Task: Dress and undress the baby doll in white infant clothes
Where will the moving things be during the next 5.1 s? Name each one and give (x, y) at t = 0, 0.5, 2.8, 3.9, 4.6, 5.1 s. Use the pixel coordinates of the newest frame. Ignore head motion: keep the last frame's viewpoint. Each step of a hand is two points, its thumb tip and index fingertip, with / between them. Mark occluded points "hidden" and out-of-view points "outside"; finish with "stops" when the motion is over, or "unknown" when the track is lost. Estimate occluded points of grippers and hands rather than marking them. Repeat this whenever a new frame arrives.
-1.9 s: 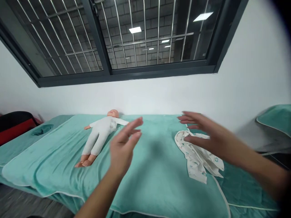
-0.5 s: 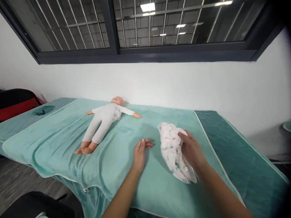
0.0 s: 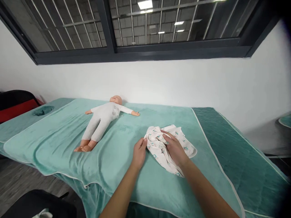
white long-sleeved baby shirt: (176, 145) (176, 148) (175, 154) (172, 145) (171, 135) (165, 147)
white baby pants with teal print: (161, 150) (164, 149) (236, 145) (226, 152) stops
left hand: (147, 139)/(149, 144) (156, 141)/(154, 140) (152, 143)/(152, 144) (169, 120)/(168, 121) (138, 122)/(137, 123) (137, 125)/(134, 123)
right hand: (164, 135)/(161, 129) (168, 138)/(167, 131) (233, 140)/(237, 134) (170, 124)/(165, 125) (214, 121)/(203, 118) (186, 126)/(183, 123)

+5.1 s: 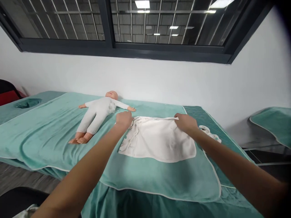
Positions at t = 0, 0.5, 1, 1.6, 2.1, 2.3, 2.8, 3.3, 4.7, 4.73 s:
white long-sleeved baby shirt: (159, 139) (154, 141) (155, 137) (155, 129) stops
left hand: (133, 118)/(130, 117) (150, 130)/(151, 127) (149, 122)/(145, 114) (151, 115)/(146, 110) (151, 116)/(145, 114) (150, 118)/(144, 115) (151, 121)/(144, 117) (153, 126)/(147, 120) (131, 132)/(132, 131) (131, 132)/(132, 131)
right hand: (177, 120)/(175, 117) (157, 131)/(157, 126) (160, 125)/(162, 119) (158, 118)/(163, 112) (158, 118)/(162, 115) (158, 118)/(162, 115) (158, 122)/(162, 118) (157, 126)/(161, 121) (154, 151)/(156, 139) (152, 147)/(155, 136)

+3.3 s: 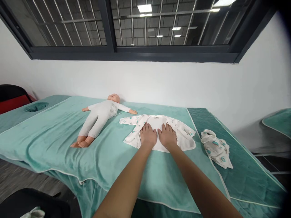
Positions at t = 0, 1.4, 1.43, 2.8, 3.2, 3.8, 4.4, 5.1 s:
left hand: (154, 129)/(148, 123) (132, 136)/(133, 134) (132, 136)/(133, 135) (141, 140)/(144, 139) (144, 141)/(145, 139) (132, 134)/(133, 134) (133, 144)/(137, 139) (126, 122)/(122, 118)
right hand: (159, 129)/(164, 124) (155, 156)/(157, 144) (154, 152)/(156, 140) (152, 121)/(152, 117) (153, 121)/(153, 120) (151, 116)/(150, 115) (143, 125)/(142, 121) (143, 126)/(146, 120)

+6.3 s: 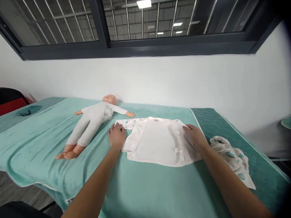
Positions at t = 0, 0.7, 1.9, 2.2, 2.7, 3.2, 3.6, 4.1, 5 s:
left hand: (122, 128)/(123, 125) (122, 128)/(123, 125) (122, 128)/(123, 125) (123, 128)/(123, 125) (122, 128)/(123, 124) (123, 128)/(123, 125) (122, 128)/(123, 125) (122, 128)/(123, 125) (136, 178)/(141, 167)
right hand: (183, 127)/(182, 128) (196, 131)/(202, 135) (198, 133)/(201, 132) (200, 133)/(203, 131) (196, 135)/(198, 131) (206, 134)/(204, 127) (187, 136)/(184, 131) (190, 135)/(189, 131) (200, 142)/(203, 134)

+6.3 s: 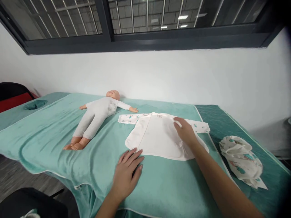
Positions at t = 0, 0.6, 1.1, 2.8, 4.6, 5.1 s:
baby doll with white cloth body: (102, 108) (102, 108) (102, 108) (102, 108) (114, 110) (160, 122)
left hand: (139, 167)/(145, 159) (139, 166)/(145, 159) (139, 167)/(144, 159) (139, 167)/(144, 160) (101, 111)/(109, 118) (149, 126)/(155, 125)
right hand: (176, 122)/(174, 118) (181, 118)/(180, 115) (169, 124)/(168, 118) (177, 144)/(181, 134) (118, 94)/(126, 94) (162, 102)/(167, 101)

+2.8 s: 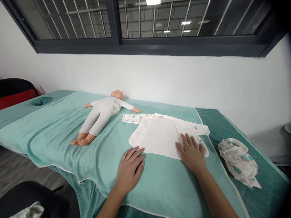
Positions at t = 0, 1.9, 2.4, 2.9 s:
baby doll with white cloth body: (107, 107) (119, 109) (163, 122) (164, 123)
left hand: (142, 163)/(147, 157) (108, 109)/(115, 116) (153, 125)/(158, 124) unknown
right hand: (179, 144)/(182, 135) (123, 94)/(130, 94) (165, 103)/(169, 102) (164, 105)/(168, 99)

